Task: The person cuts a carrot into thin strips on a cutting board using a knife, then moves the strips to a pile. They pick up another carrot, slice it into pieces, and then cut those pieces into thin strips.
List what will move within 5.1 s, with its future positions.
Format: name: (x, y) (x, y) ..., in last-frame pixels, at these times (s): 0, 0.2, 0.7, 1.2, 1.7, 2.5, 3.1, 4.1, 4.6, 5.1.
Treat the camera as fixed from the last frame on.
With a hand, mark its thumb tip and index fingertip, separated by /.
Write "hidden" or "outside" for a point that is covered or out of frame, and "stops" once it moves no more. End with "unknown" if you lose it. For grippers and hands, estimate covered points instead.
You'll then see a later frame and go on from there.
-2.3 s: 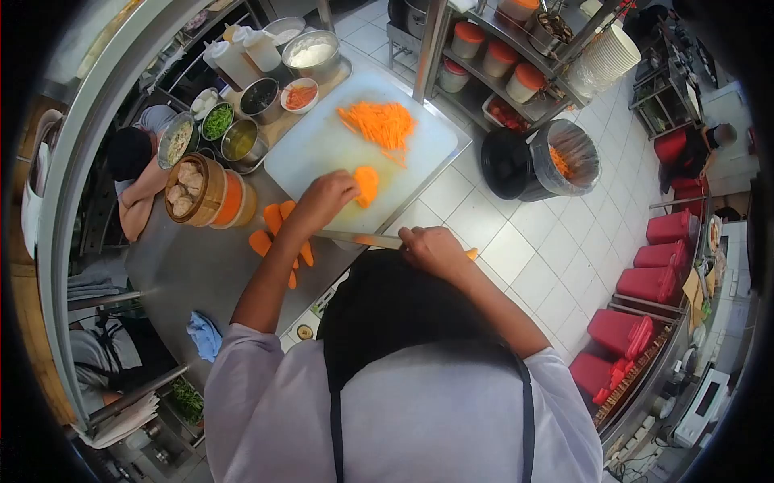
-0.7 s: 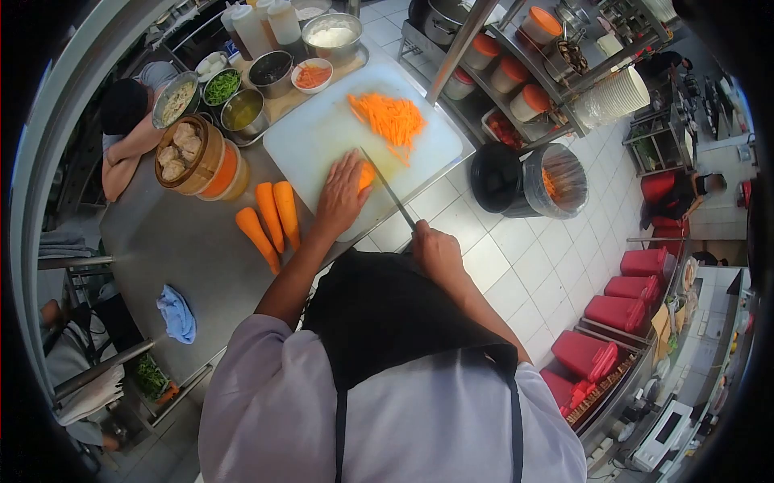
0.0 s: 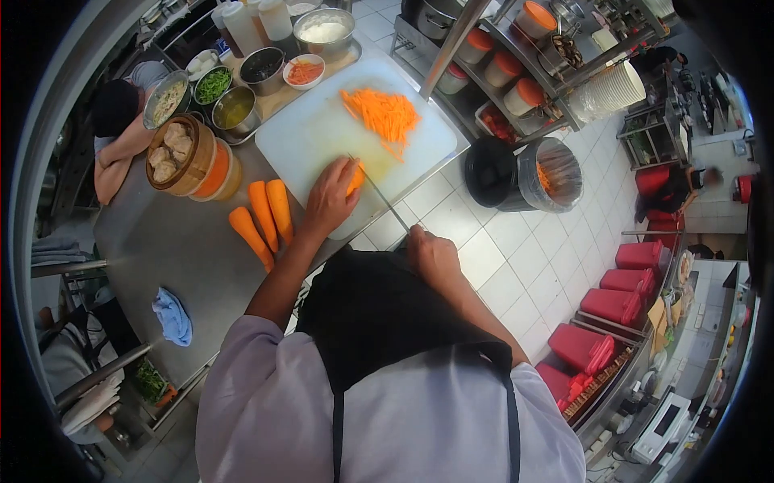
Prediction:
chef's knife: (393, 210) (393, 207) (392, 207) (388, 206) (384, 202) (351, 163) (349, 160) (349, 169) (346, 164) (341, 163)
left hand: (356, 188)/(356, 159) (355, 189)/(355, 161) (349, 188)/(342, 165) (341, 200)/(334, 179) (345, 184)/(351, 178) (344, 181)/(353, 179) (347, 180)/(351, 178) (342, 181)/(348, 175) stops
right hand: (413, 240)/(419, 241) (415, 241)/(421, 243) (414, 242)/(419, 243) (412, 244)/(417, 245) (405, 239)/(410, 237) (378, 199)/(383, 198) (372, 198)/(378, 196) (370, 204)/(376, 201) (365, 200)/(372, 197) (361, 202)/(368, 198)

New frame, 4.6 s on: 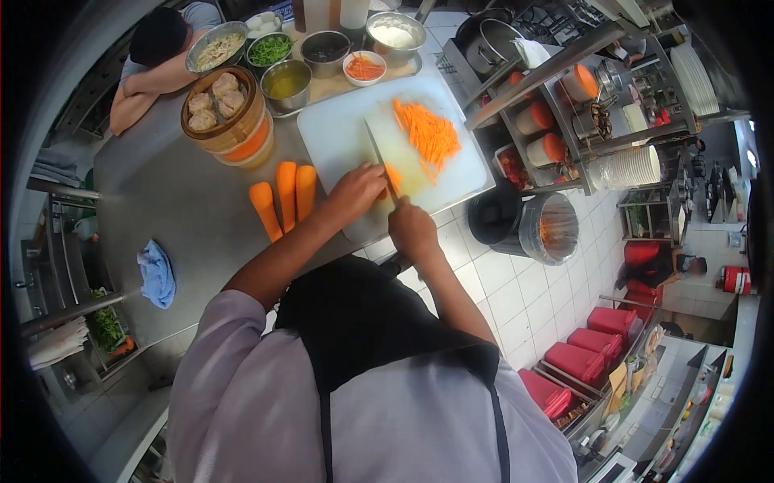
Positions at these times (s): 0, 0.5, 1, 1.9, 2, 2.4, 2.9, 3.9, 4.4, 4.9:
chef's knife: (386, 173) (381, 170) (380, 173) (379, 173) (378, 170) (377, 169) (372, 169) (370, 175) (367, 173) (364, 171)
left hand: (379, 192)/(382, 189) (378, 192)/(384, 189) (378, 194)/(384, 189) (367, 198)/(370, 195) (369, 196)/(371, 193) (372, 193)/(374, 192) (369, 193)/(372, 192) (362, 188)/(362, 188) stops
right hand: (396, 212)/(401, 211) (390, 212)/(397, 211) (388, 214)/(394, 212) (387, 213)/(392, 210) (388, 211)/(393, 209) (388, 213)/(393, 209) (382, 217)/(390, 211) (380, 218)/(387, 212) (375, 215)/(381, 208) (375, 219)/(381, 215)

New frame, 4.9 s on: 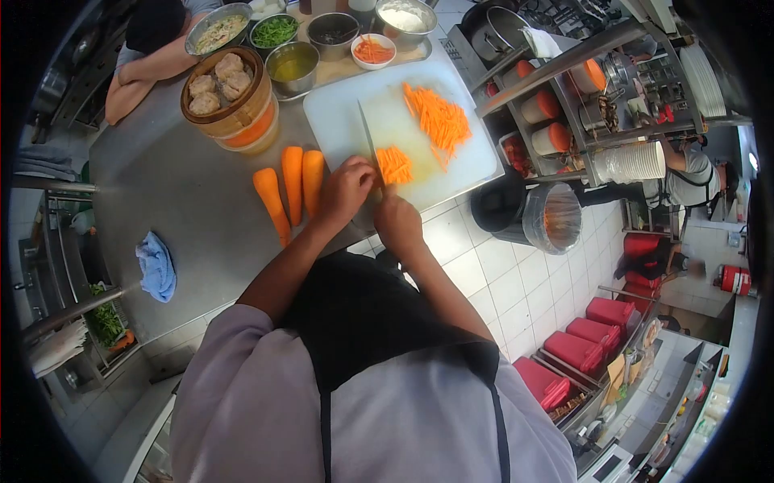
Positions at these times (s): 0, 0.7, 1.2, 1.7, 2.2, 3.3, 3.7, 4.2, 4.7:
chef's knife: (375, 157) (375, 160) (371, 155) (376, 169) (371, 158) (414, 168) (404, 169) (407, 165) (420, 177)
left hand: (371, 178)/(371, 175) (370, 177)/(370, 174) (368, 176)/(366, 174) (369, 179)/(368, 177) (369, 179)/(368, 176) (378, 160)/(381, 147) (370, 121)/(370, 121) (365, 139)/(372, 136) (387, 157)/(389, 145)
right hand: (386, 206)/(391, 202) (385, 203)/(390, 197) (379, 200)/(386, 194) (386, 214)/(392, 208) (381, 201)/(387, 199) (410, 209)/(417, 208) (403, 210)/(411, 208) (404, 207)/(411, 206) (416, 212)/(423, 214)

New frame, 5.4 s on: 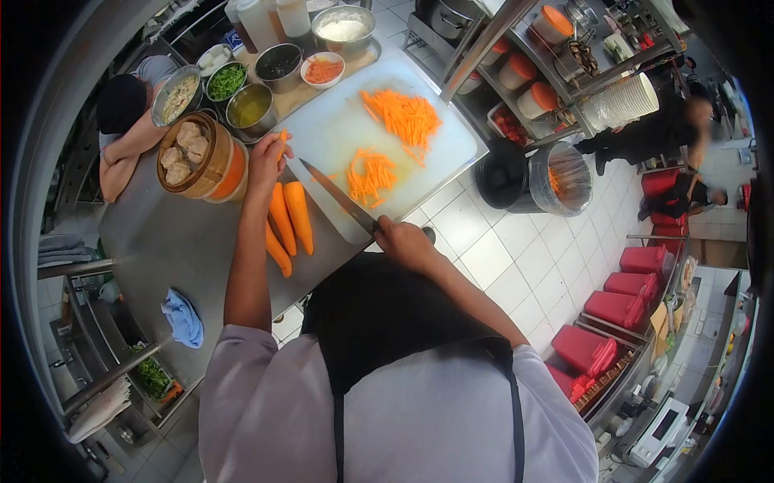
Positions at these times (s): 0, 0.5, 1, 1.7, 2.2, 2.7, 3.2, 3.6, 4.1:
chef's knife: (348, 205) (392, 145) (373, 189) (353, 172) (356, 179) (345, 168) (353, 187) (382, 151) (363, 180)
stack of carrot slices: (370, 176) (383, 148) (392, 153) (392, 153) (392, 153) (392, 153) (392, 153) (384, 150) (388, 156)
left hand: (283, 138)/(292, 137) (344, 189)/(343, 185) (356, 203)/(353, 195) (359, 199)/(364, 195) (356, 200)/(360, 193) (353, 200)/(355, 195) (326, 193)/(324, 187) (339, 194)/(343, 183) (357, 195)/(357, 189)
right hand: (379, 236)/(386, 230) (409, 182)/(416, 180) (404, 227)/(409, 227) (384, 209)/(386, 206) (384, 213)/(387, 208) (371, 204)/(376, 200) (379, 221)/(388, 218) (402, 189)/(410, 184) (395, 215)/(398, 212)

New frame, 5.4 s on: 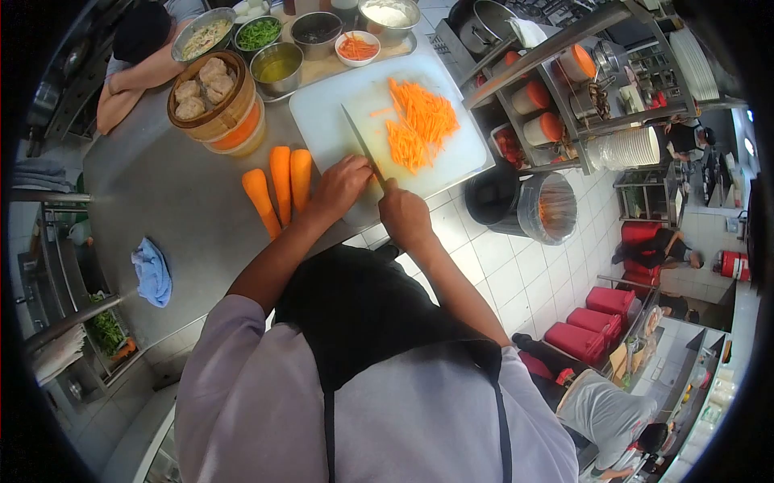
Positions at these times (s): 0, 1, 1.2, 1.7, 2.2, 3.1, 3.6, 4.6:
chef's knife: (369, 156) (400, 153) (422, 130) (405, 135) (485, 164) (433, 165) (408, 182) (415, 185)
stack of carrot slices: (406, 145) (409, 137) (420, 113) (426, 129) (431, 119) (420, 126) stops
peeled carrot: (300, 179) (300, 179) (300, 179) (300, 179) (300, 179) (300, 179) (304, 176) (366, 169)
left hand: (366, 177)/(367, 176) (316, 188)/(320, 180) (322, 198)/(325, 189) (429, 185)/(453, 164) (428, 142)/(446, 124) (315, 182)/(298, 161) (315, 181)/(283, 152) (374, 175)/(359, 145)
right hand: (387, 197)/(392, 194) (421, 176)/(429, 174) (440, 154)/(445, 154) (445, 180)/(458, 173) (499, 186)/(506, 183) (453, 194)/(460, 196) (433, 214)/(442, 215) (433, 219)/(441, 215)

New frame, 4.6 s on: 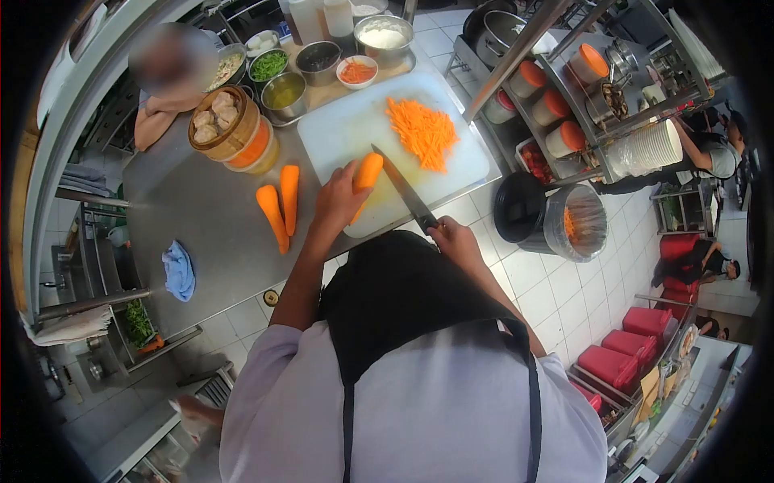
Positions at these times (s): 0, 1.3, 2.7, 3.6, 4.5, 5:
chef's knife: (411, 198) (411, 205) (518, 248) (405, 203) (389, 215) (383, 206)
peeled carrot: (364, 184) (359, 185) (550, 210) (365, 181) stops
left hand: (367, 189)/(354, 161) (360, 191)/(364, 164) (653, 224)/(674, 213) (365, 187)/(360, 160) stops
right hand: (429, 231)/(438, 227) (443, 240)/(446, 234) (509, 284)/(514, 286) (426, 246)/(429, 236) (401, 260)/(409, 253) (397, 252)/(401, 249)

